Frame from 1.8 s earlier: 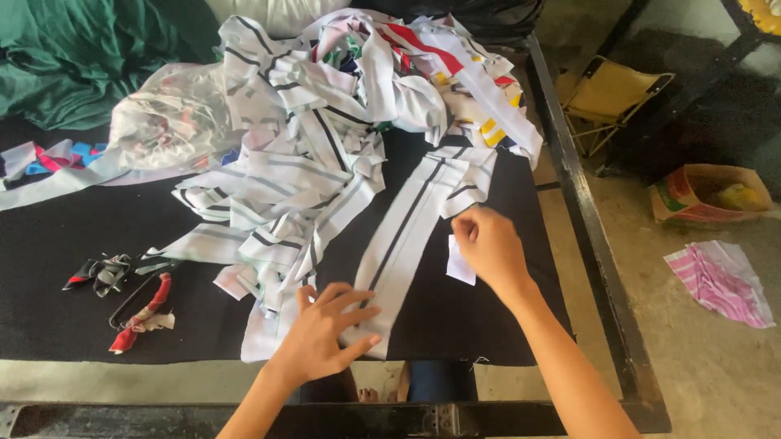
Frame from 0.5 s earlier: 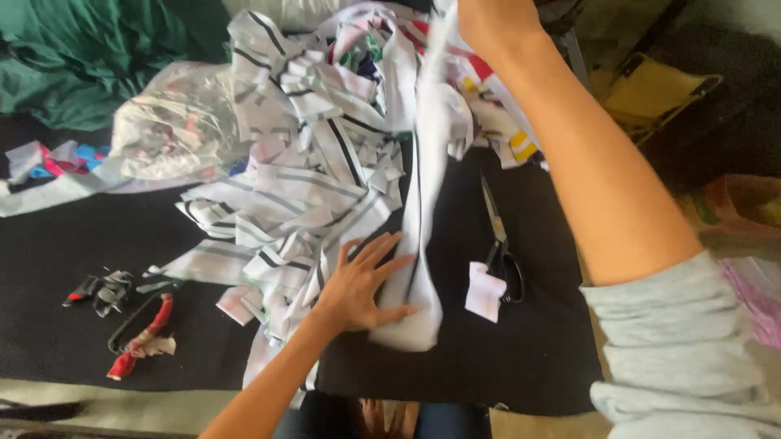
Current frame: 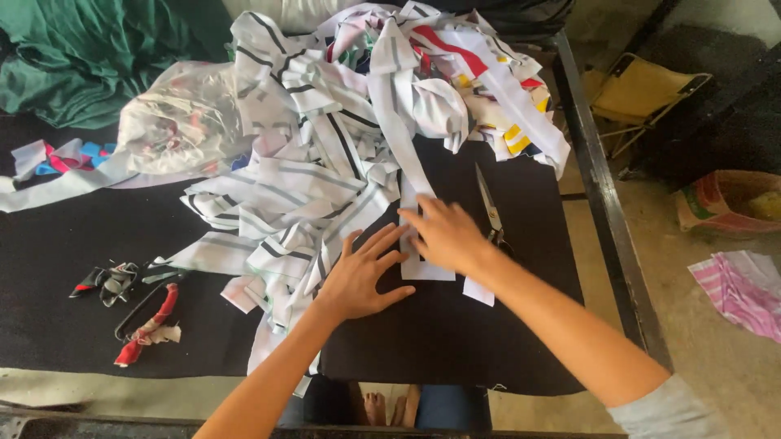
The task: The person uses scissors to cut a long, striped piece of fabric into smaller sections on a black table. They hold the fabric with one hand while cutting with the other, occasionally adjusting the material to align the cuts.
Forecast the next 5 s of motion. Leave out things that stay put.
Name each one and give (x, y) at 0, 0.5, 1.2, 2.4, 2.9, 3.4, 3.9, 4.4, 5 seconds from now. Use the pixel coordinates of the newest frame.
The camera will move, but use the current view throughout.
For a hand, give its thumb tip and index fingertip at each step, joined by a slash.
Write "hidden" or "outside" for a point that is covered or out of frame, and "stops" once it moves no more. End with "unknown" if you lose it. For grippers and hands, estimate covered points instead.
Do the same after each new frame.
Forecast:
long white fabric strip with black stripe: (412, 177) (394, 193) (410, 204) (422, 218) (433, 242) (437, 241) (439, 244) (440, 230) (433, 246)
left hand: (415, 291)/(404, 261) (411, 290)/(401, 280) (415, 288)/(400, 246) (422, 305)/(425, 239) (438, 275)/(427, 216) (433, 266)/(428, 218) (406, 216)/(381, 195) (380, 204)/(349, 178) (421, 337)/(391, 326)
right hand: (415, 241)/(403, 215) (435, 188)/(440, 178) (458, 164)/(463, 169) (420, 346)/(427, 312) (415, 361)/(417, 324) (423, 351)/(430, 323) (424, 346)/(432, 329) (403, 377)/(395, 329) (434, 354)/(443, 348)

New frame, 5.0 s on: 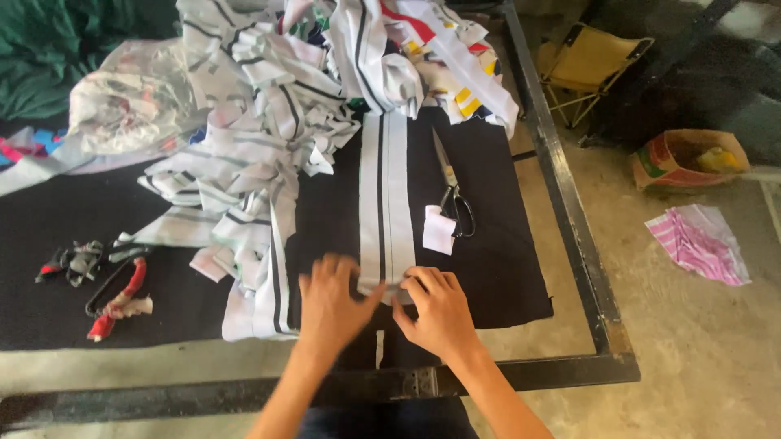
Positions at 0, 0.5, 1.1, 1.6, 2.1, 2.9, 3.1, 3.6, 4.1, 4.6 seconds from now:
long white fabric strip with black stripe: (384, 195) (380, 202) (383, 194) (383, 194) (383, 194) (388, 209) (391, 191) (397, 171) (391, 173) (388, 175)
black-handled scissors: (451, 183) (451, 183) (449, 181) (451, 183) (441, 201) (452, 191) (430, 192) (436, 185) (420, 296) (420, 312)
small white cloth scrap: (438, 230) (438, 230) (435, 227) (436, 211) (480, 231) (456, 269) (441, 268) (451, 265) (481, 381) (489, 391)
left hand: (384, 285)/(356, 279) (365, 288)/(359, 278) (440, 231)/(414, 222) (436, 213)/(429, 211) (473, 237)/(471, 236) (395, 221)/(396, 191) (400, 191)/(399, 166) (407, 163)/(400, 140) (384, 230)/(369, 234) (392, 226)/(393, 221)
right hand: (394, 296)/(402, 290) (448, 250)/(446, 254) (458, 221)/(457, 216) (458, 213)/(462, 211) (455, 235)/(443, 237) (432, 236)/(431, 234) (410, 240)/(407, 238) (420, 234)/(419, 238) (447, 336)/(426, 360) (445, 335)/(429, 375)

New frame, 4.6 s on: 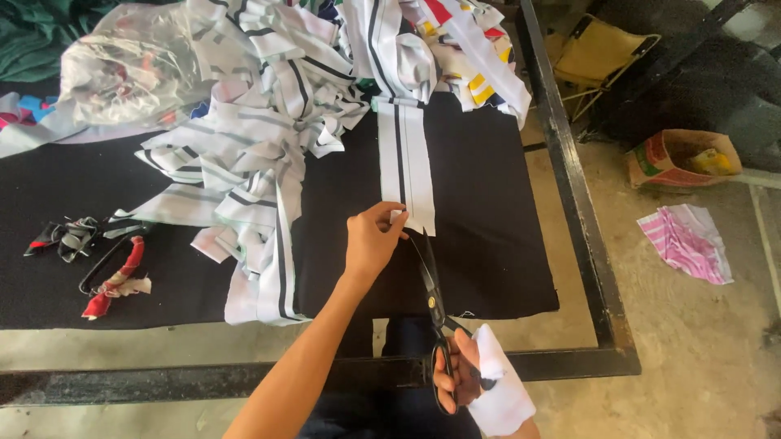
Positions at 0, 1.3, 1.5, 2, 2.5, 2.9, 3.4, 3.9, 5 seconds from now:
black-handled scissors: (433, 304) (452, 280) (451, 281) (450, 281) (449, 282) (449, 277) (447, 274) (447, 272) (442, 268)
small white cloth scrap: (499, 384) (503, 354) (502, 355) (502, 357) (500, 357) (504, 350) (498, 349) (498, 347) (489, 342)
left hand: (405, 215)/(404, 209) (427, 233)/(423, 236) (425, 233)/(422, 237) (424, 234)/(419, 237) (422, 233)/(420, 236) (423, 237)/(428, 234) (423, 236)/(427, 235) (422, 238)/(426, 236) (422, 242)/(410, 211)
right hand: (456, 327)/(439, 366) (459, 314)/(478, 343) (457, 317)/(469, 345) (457, 317)/(482, 343) (453, 317)/(486, 342) (460, 302)/(474, 339) (455, 303)/(468, 340) (460, 299)/(469, 339) (449, 298)/(472, 331)

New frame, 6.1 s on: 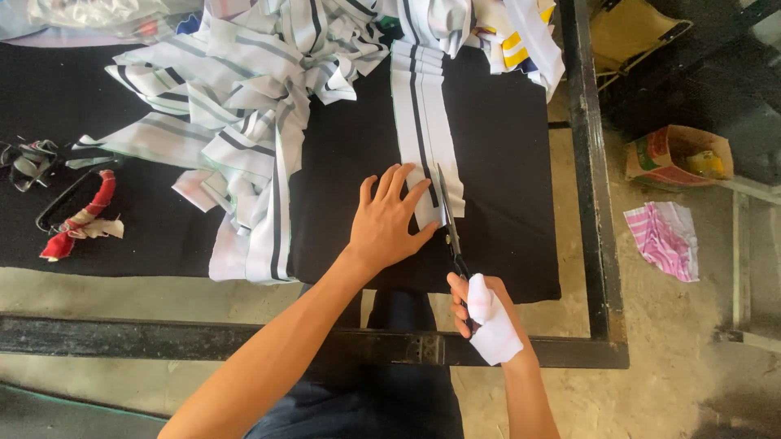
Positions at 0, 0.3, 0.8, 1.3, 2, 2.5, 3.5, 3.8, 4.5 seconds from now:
small white cloth scrap: (492, 323) (491, 323) (492, 327) (495, 320) (495, 318) (494, 312) (494, 317) (493, 313) (493, 306)
right hand: (450, 276)/(471, 310) (456, 275)/(478, 311) (459, 286)/(489, 310) (482, 277)/(471, 293) (468, 276)/(467, 297) (462, 273)/(463, 294) (478, 276)/(466, 292) (467, 272)/(463, 292) (465, 267)/(465, 288)

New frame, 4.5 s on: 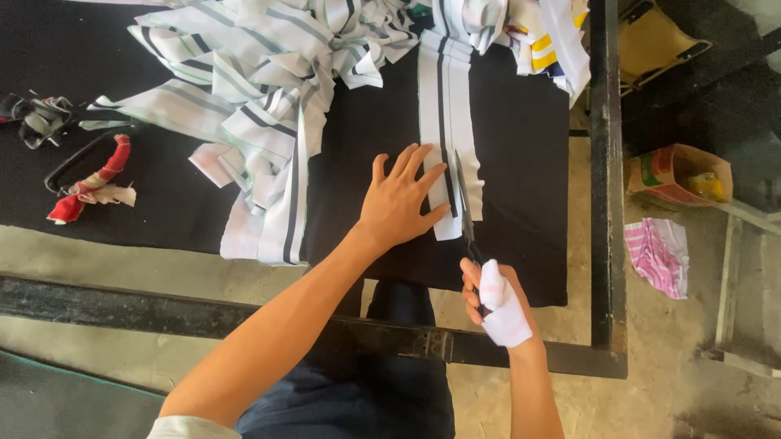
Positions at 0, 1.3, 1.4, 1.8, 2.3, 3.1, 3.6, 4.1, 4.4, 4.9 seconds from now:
black-handled scissors: (467, 223) (464, 219) (465, 220) (464, 217) (463, 213) (463, 211) (462, 209) (462, 203) (462, 200) (463, 195)
small white cloth scrap: (503, 307) (498, 301) (498, 301) (495, 298) (492, 295) (494, 292) (493, 291) (492, 284) (493, 280) (496, 275)
right hand: (477, 266)/(475, 287) (479, 261)/(474, 280) (481, 263)/(473, 279) (482, 257)/(472, 274) (473, 252)/(469, 272) (482, 250)/(471, 267) (469, 252)/(468, 271) (472, 248)/(467, 264) (470, 244)/(467, 259) (474, 236)/(471, 256)

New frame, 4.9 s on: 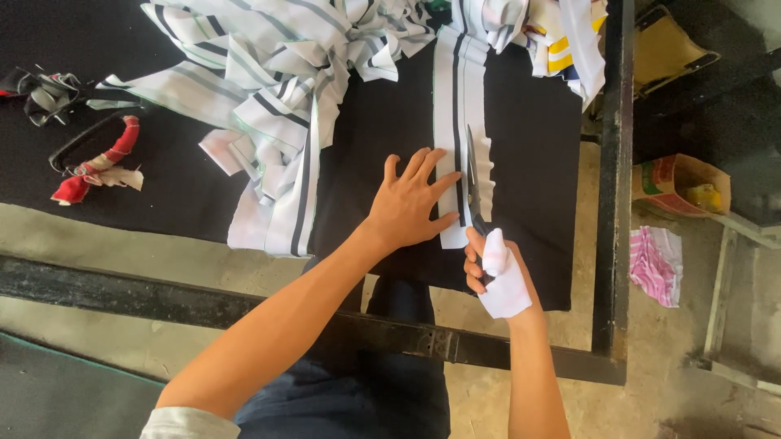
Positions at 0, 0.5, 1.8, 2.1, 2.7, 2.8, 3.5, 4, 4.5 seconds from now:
black-handled scissors: (473, 196) (474, 201) (472, 198) (473, 192) (474, 188) (474, 185) (473, 180) (474, 202) (473, 211)
small white cloth scrap: (503, 278) (507, 282) (502, 279) (504, 273) (506, 267) (506, 265) (501, 258) (509, 286) (510, 295)
left hand: (454, 215)/(456, 177) (453, 220)/(454, 181) (456, 192)/(457, 159) (455, 194)/(457, 160) (455, 196)/(456, 163) (454, 197)/(457, 164) (455, 199)/(458, 166) (449, 194)/(450, 172) (455, 201)/(453, 163)
right hand: (482, 238)/(478, 258) (495, 242)/(481, 256) (498, 238)/(479, 251) (496, 233)/(481, 250) (497, 226)/(480, 245) (496, 224)/(484, 241) (494, 219)/(481, 235) (494, 242)/(483, 263) (496, 255)/(479, 272)

